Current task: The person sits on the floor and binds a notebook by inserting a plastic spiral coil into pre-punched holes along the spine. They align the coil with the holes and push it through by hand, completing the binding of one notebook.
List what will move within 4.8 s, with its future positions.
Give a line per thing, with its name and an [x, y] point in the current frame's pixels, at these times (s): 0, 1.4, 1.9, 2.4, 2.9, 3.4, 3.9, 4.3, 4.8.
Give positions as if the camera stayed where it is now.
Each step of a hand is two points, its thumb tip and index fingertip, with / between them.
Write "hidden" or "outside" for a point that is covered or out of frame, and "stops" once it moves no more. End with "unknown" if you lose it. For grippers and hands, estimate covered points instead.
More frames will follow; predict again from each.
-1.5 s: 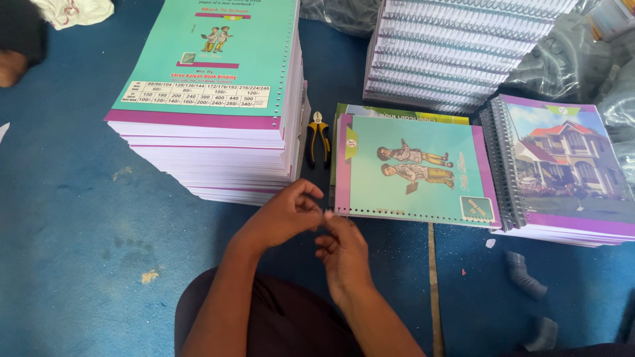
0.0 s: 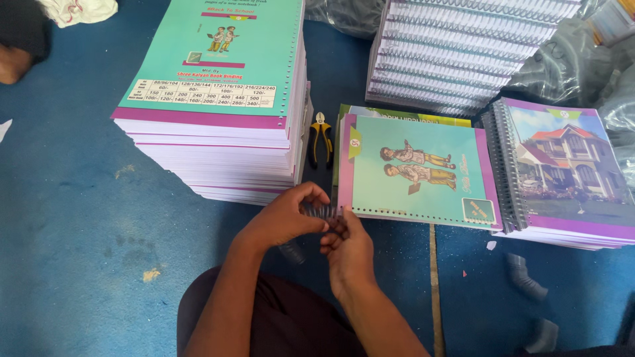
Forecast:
left hand: [326, 226]/[326, 206] [327, 226]/[325, 207] [327, 215]/[329, 208] [329, 223]/[328, 201] [333, 209]/[334, 206] [337, 230]/[332, 205] [336, 233]/[329, 203] [328, 226]/[326, 204] [334, 216]/[327, 210]
right hand: [349, 209]/[331, 217] [343, 207]/[334, 217] [347, 213]/[332, 218] [356, 210]/[335, 222] [357, 204]/[339, 220] [360, 202]/[339, 218] [347, 206]/[347, 216] [351, 209]/[341, 211] [354, 208]/[341, 221]

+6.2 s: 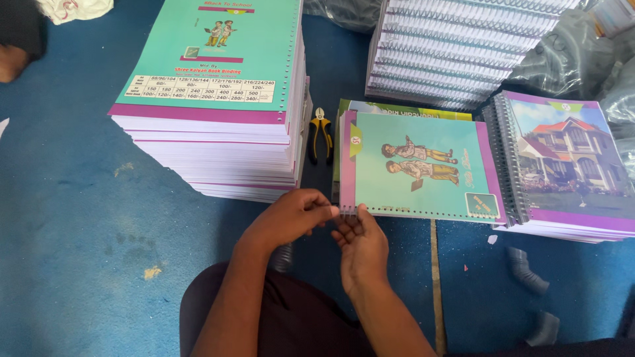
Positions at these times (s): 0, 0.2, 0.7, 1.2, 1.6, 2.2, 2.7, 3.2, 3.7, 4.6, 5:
left hand: [337, 213]/[330, 218] [334, 231]/[329, 202] [338, 239]/[330, 202] [332, 229]/[329, 201] [338, 220]/[331, 213] [339, 205]/[329, 225] [343, 213]/[333, 223] [328, 223]/[330, 214] [335, 206]/[326, 224] [342, 223]/[336, 208] [341, 235]/[332, 202]
right hand: [364, 206]/[347, 207] [364, 201]/[344, 211] [353, 201]/[352, 208] [354, 202]/[351, 212] [370, 211]/[351, 213] [376, 209]/[357, 207] [357, 209]/[357, 203] [354, 211]/[355, 211] [355, 211]/[348, 210] [376, 202]/[352, 218] [370, 206]/[356, 206]

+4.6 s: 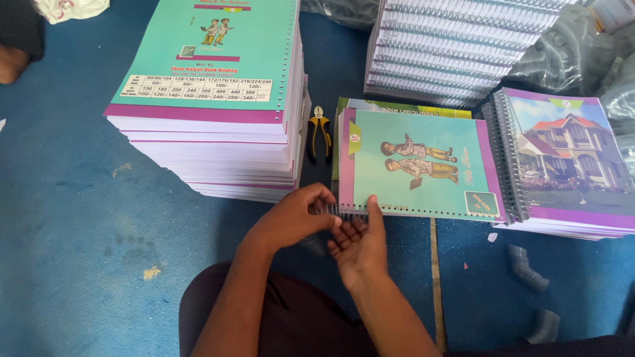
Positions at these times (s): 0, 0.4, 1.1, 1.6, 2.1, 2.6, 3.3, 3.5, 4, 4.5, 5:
left hand: [340, 222]/[334, 207] [339, 233]/[331, 201] [339, 215]/[326, 206] [333, 228]/[330, 197] [338, 216]/[334, 216] [339, 227]/[333, 205] [340, 205]/[328, 221] [341, 205]/[330, 217] [341, 215]/[331, 220] [326, 242]/[324, 196] [335, 218]/[330, 188]
right hand: [375, 201]/[350, 217] [369, 205]/[354, 205] [356, 204]/[354, 204] [353, 210]/[354, 205] [380, 209]/[356, 206] [386, 209]/[353, 208] [380, 199]/[360, 203] [376, 203]/[362, 199] [378, 197]/[354, 206] [359, 198]/[354, 209] [356, 208]/[359, 206]

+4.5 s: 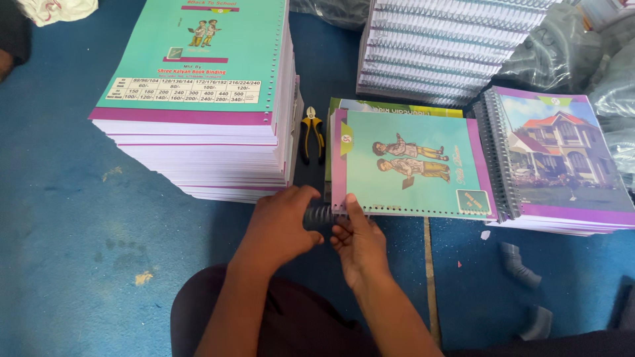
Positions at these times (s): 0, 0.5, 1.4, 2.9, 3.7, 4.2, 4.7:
left hand: [319, 243]/[316, 197] [328, 220]/[323, 190] [331, 227]/[325, 204] [329, 234]/[324, 195] [336, 236]/[323, 205] [336, 216]/[327, 214] [339, 236]/[325, 202]
right hand: [351, 199]/[347, 210] [349, 209]/[352, 207] [375, 204]/[353, 211] [349, 207]/[355, 208] [382, 208]/[364, 214] [388, 197]/[364, 211] [353, 209]/[355, 206]

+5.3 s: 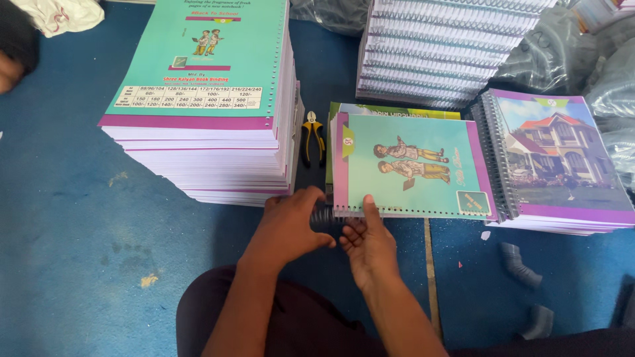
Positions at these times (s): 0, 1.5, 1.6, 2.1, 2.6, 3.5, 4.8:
left hand: [333, 243]/[323, 202] [341, 222]/[326, 224] [337, 230]/[324, 224] [341, 222]/[329, 214] [339, 226]/[322, 204] [333, 231]/[327, 222] [339, 227]/[330, 216]
right hand: [369, 197]/[355, 212] [393, 213]/[370, 211] [390, 210]/[370, 211] [393, 203]/[372, 211] [360, 208]/[361, 210] [364, 208]/[363, 209] [399, 205]/[380, 209]

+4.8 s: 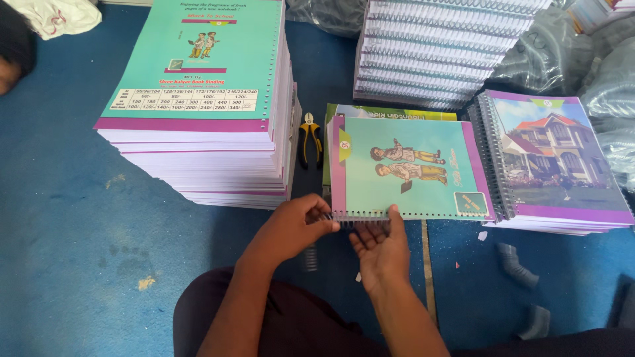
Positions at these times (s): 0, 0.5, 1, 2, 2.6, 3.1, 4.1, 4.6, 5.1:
left hand: [338, 228]/[329, 218] [337, 216]/[331, 225] [325, 223]/[329, 214] [327, 231]/[328, 201] [328, 236]/[324, 208] [340, 241]/[323, 210] [337, 225]/[325, 225] [329, 229]/[327, 210] [325, 226]/[321, 216]
right hand: [397, 207]/[378, 210] [365, 214]/[363, 203] [366, 212]/[359, 209] [360, 202]/[357, 204] [365, 205]/[360, 215] [373, 207]/[364, 217] [388, 215]/[382, 208] [370, 215]/[371, 208] [366, 216]/[367, 209]

